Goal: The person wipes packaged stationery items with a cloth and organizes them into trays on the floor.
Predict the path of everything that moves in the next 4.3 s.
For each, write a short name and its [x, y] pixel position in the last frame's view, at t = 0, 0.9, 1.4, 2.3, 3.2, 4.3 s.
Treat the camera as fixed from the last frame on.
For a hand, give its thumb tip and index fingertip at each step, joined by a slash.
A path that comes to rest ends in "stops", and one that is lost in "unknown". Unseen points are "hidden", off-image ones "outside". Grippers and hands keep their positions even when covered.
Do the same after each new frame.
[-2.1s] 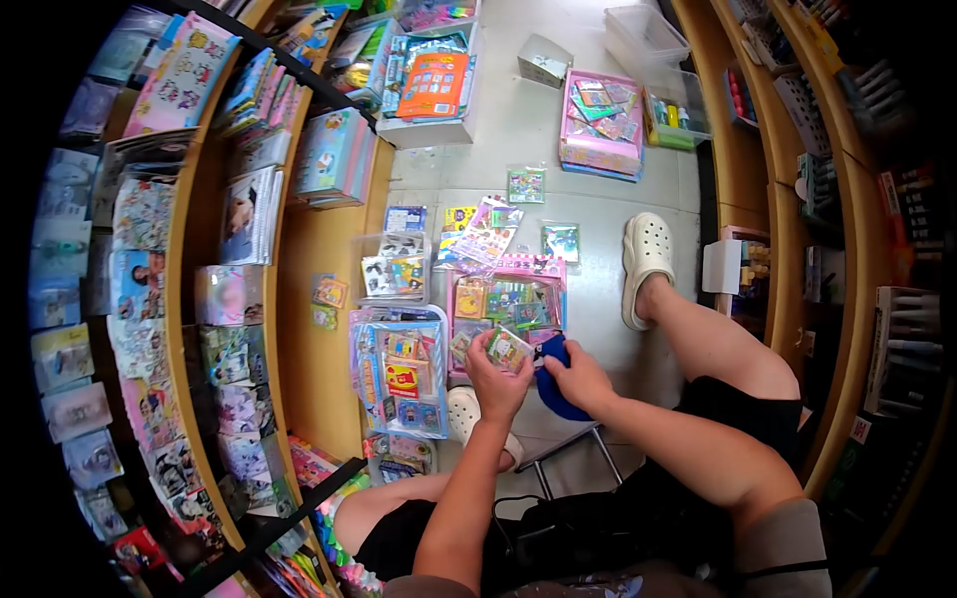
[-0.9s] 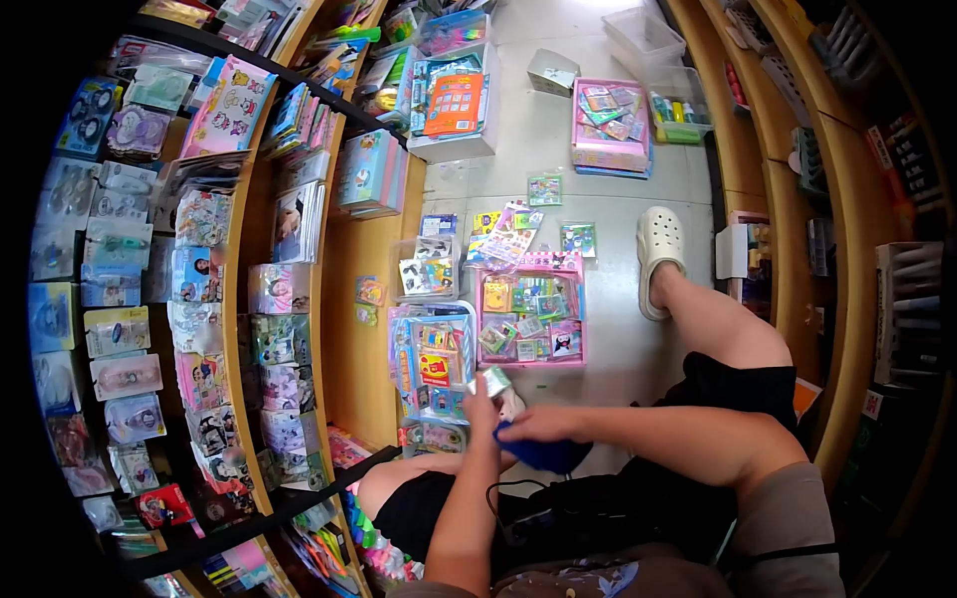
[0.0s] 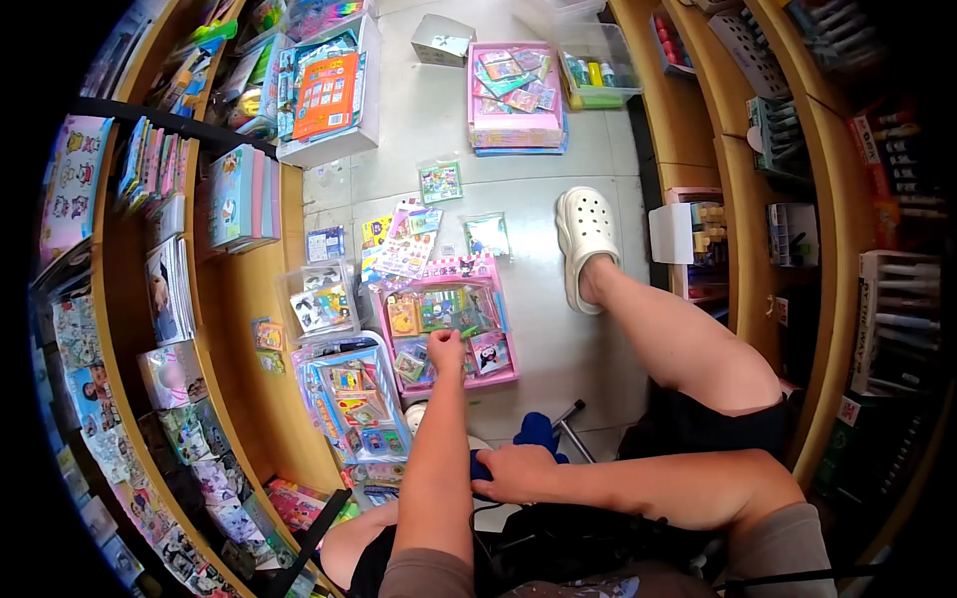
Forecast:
blue cleaning cloth: [522, 446] [495, 426] [480, 493] [486, 459] [482, 440] [488, 474]
small green-edged packet: [446, 347] [450, 425] [396, 420] hidden hidden hidden
small clear stationery packet: [413, 363] [413, 363] [413, 363] [409, 360] [452, 387] hidden
left hand: [459, 332]/[450, 334] [413, 434]/[420, 429] [376, 430]/[384, 424] [423, 360]/[398, 367] [445, 422]/[450, 405] [433, 370]/[425, 348]
right hand: [472, 486]/[488, 467] [458, 402]/[463, 392] [464, 517]/[453, 487] [462, 494]/[462, 470] [451, 409]/[451, 409] [464, 487]/[474, 465]

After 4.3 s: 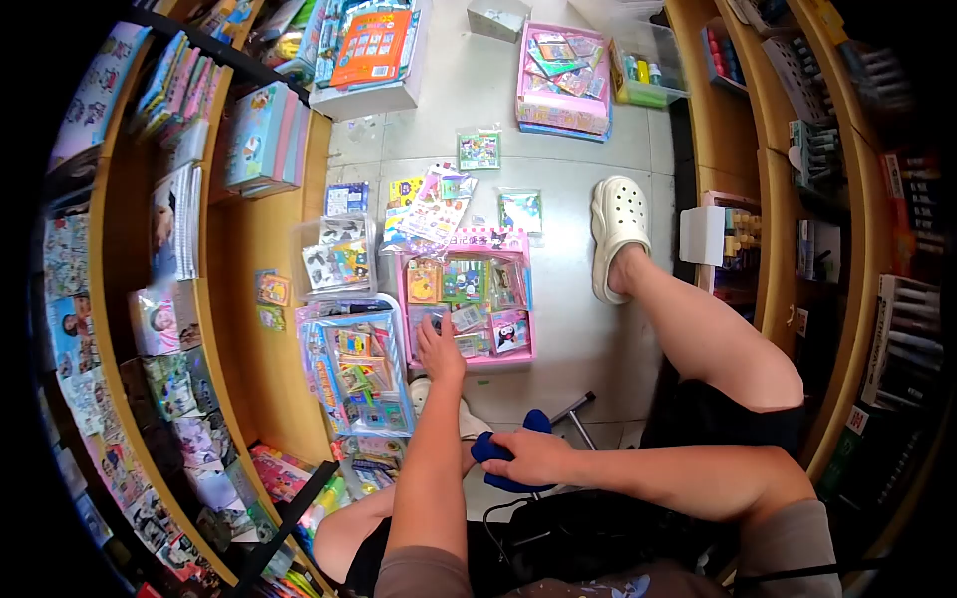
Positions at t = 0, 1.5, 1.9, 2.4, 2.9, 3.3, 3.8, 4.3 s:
blue cleaning cloth: [511, 454] [507, 484] [511, 476] [504, 460] [508, 390] [507, 424] [504, 483] [512, 465]
small bluish packet: [435, 321] [397, 399] hidden hidden hidden hidden hidden hidden
small green and white packet: hidden [472, 350] [472, 350] [462, 344] [472, 360] [485, 379] [359, 388] [343, 367]
left hand: [449, 342]/[445, 318] [386, 395]/[395, 398] [412, 370]/[409, 368] [460, 355]/[454, 350] [479, 371]/[498, 357] [462, 376]/[473, 370] [359, 381]/[350, 385] [469, 341]/[468, 325]
right hand: [486, 467]/[494, 445] [465, 483]/[466, 472] [475, 474]/[480, 458] [475, 449]/[488, 435] [501, 395]/[509, 367] [495, 379]/[484, 390] [466, 472]/[468, 464] [483, 459]/[488, 446]

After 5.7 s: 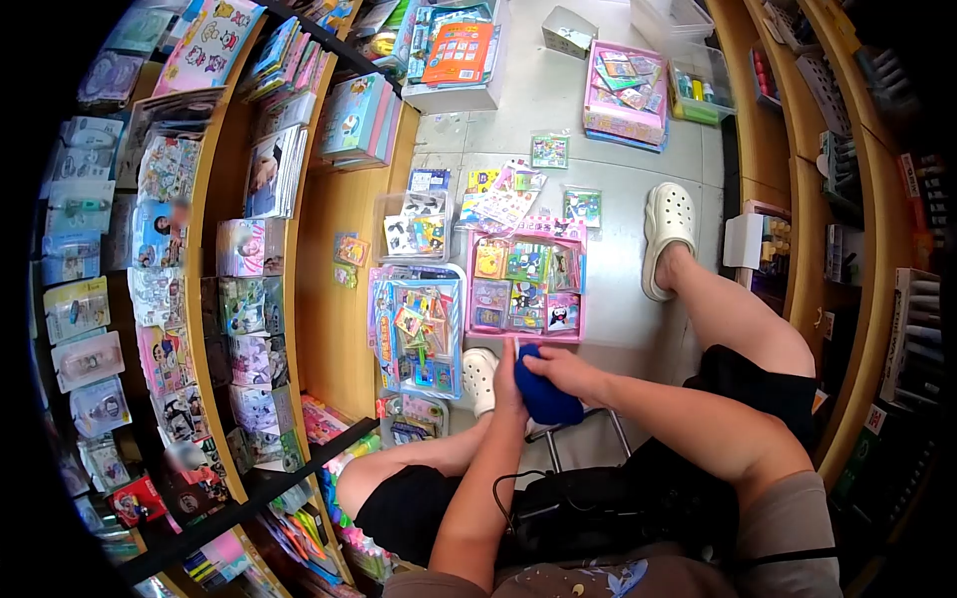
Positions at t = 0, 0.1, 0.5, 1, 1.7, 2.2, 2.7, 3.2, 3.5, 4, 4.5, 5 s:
blue cleaning cloth: [547, 392] [544, 404] [545, 414] [542, 404] [551, 404] [557, 405] [559, 394] [566, 358] [560, 355] [541, 409] [551, 429] [572, 406]
small dark blue packet: [489, 317] [489, 317] [489, 317] [485, 308] [498, 328] [507, 341] [506, 346] hidden hidden hidden [410, 309] [410, 309]
left hand: [504, 339]/[530, 341] [485, 338]/[509, 345] [445, 337]/[446, 346] [501, 327]/[479, 302] [514, 345]/[497, 335] [519, 353]/[500, 342] [517, 348]/[495, 342] [532, 344]/[555, 336] [522, 355]/[540, 340] [487, 355]/[513, 349] [439, 327]/[445, 336] [586, 279]/[560, 264]
right hand: [525, 360]/[519, 362] [515, 381]/[511, 382] [514, 397]/[515, 397] [520, 390]/[524, 386] [526, 386]/[535, 383] [540, 394]/[550, 389] [538, 385]/[552, 378] [543, 363]/[557, 343] [548, 342]/[563, 322] [511, 383]/[508, 384] [516, 421]/[521, 410] [542, 408]/[553, 399]

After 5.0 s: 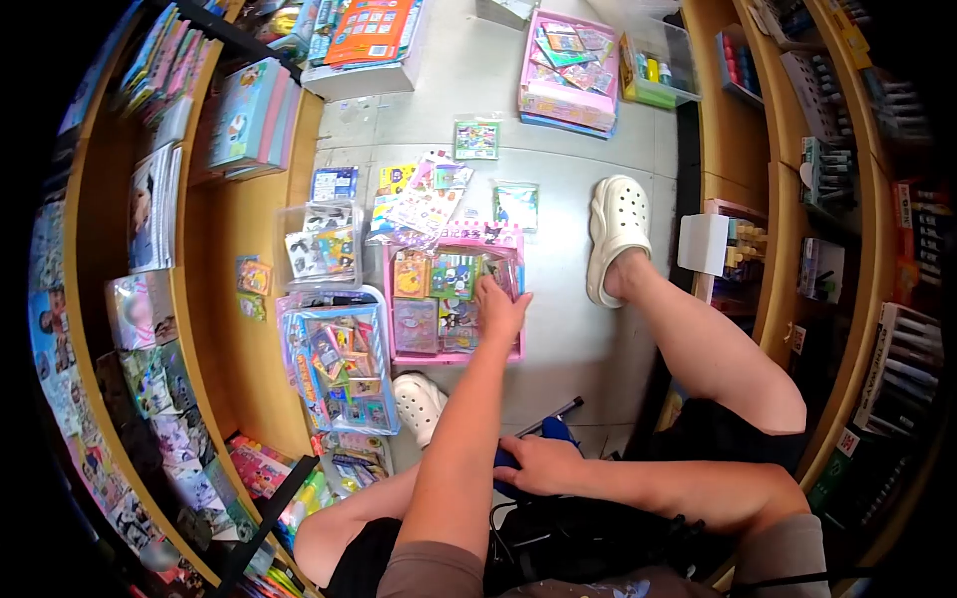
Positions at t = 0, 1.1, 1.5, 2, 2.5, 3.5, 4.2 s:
blue cleaning cloth: [531, 460] [508, 423] [495, 465] [492, 445] [538, 440] [535, 439] [523, 445]
pink cartoon memo pack: [498, 275] [461, 410] [433, 421] [435, 423] [417, 434] [331, 374] [255, 346]
left hand: [526, 295]/[494, 279] [458, 428]/[458, 405] [430, 429]/[443, 404] [444, 442]/[459, 416] [427, 472]/[420, 408] [328, 385]/[331, 377] [238, 357]/[248, 349]
right hand: [498, 471]/[508, 451] [499, 419]/[503, 384] [469, 459]/[456, 425] [484, 441]/[487, 404] [512, 459]/[504, 430] [514, 466]/[505, 435] [507, 471]/[500, 440]

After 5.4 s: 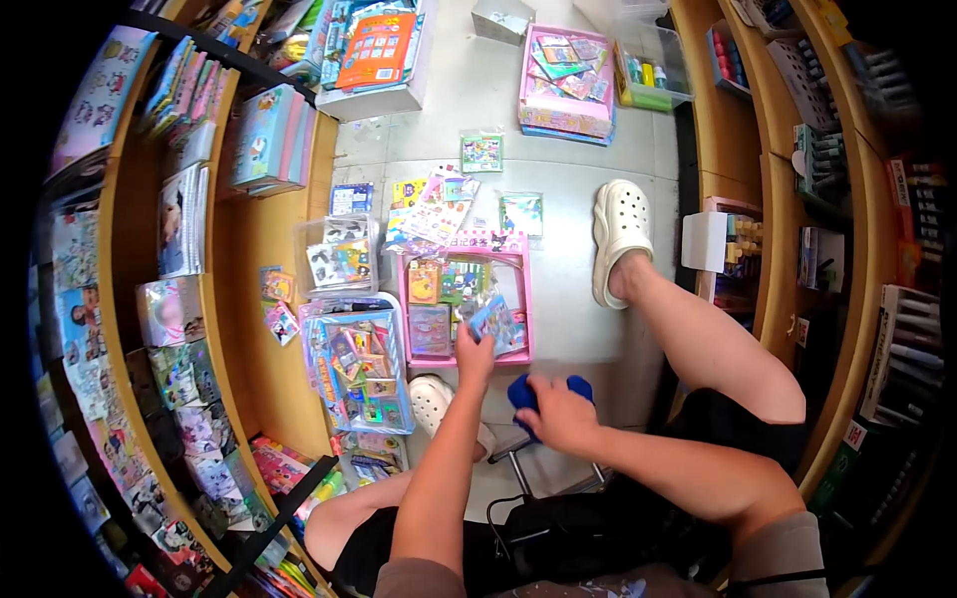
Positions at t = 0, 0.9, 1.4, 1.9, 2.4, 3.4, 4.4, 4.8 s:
blue cleaning cloth: [546, 401] [506, 452] [500, 486] [504, 474] [501, 465] [529, 378] [510, 489] [509, 463]
blue cartoon memo pack: [487, 318] [470, 435] [424, 398] [296, 360] [285, 329] stops
pink memo pack with black character: [511, 335] [511, 335] [511, 335] [511, 335] [511, 335] [524, 350] [430, 365] [282, 325]
left hand: [488, 337]/[478, 324] [462, 440]/[468, 429] [415, 406]/[408, 398] [302, 371]/[290, 377] [404, 337]/[389, 323] [497, 371]/[500, 352] [409, 368]/[414, 361] [271, 342]/[287, 337]
right hand: [522, 415]/[531, 385] [479, 423]/[466, 417] [472, 486]/[473, 456] [476, 479]/[480, 451] [477, 473]/[483, 448] [514, 403]/[518, 366] [481, 491]/[476, 471] [482, 463]/[485, 440]

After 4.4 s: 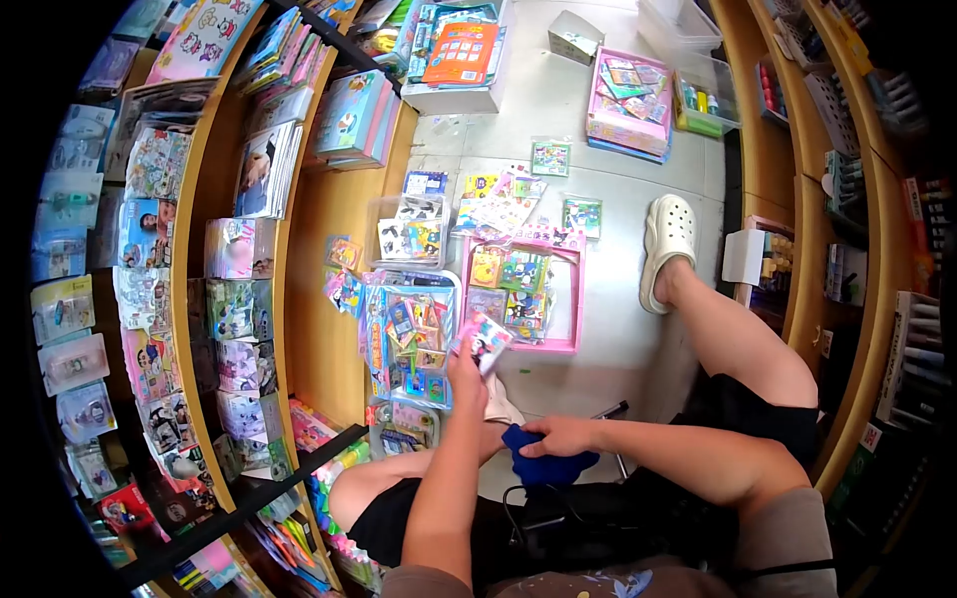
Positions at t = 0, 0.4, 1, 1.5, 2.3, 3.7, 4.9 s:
blue cleaning cloth: [546, 457] [548, 433] [548, 421] [555, 417] [590, 348] [577, 398] [558, 391]
pink memo pack with black character: [483, 341] [344, 288] [331, 251] stops
green cartoon memo pack: [523, 271] [523, 271] [523, 271] [528, 269] [564, 357] [450, 343] [344, 267]
left hand: [465, 338]/[470, 333] [333, 297]/[349, 296] [545, 286]/[514, 263] [542, 292]/[513, 265] [565, 354]/[583, 345] [427, 333]/[440, 326] [542, 278]/[512, 262]
right hand: [520, 453]/[516, 439] [524, 428]/[528, 412] [527, 420]/[536, 404] [534, 410]/[541, 396] [582, 337]/[594, 310] [557, 387]/[562, 366] [547, 394]/[554, 374]

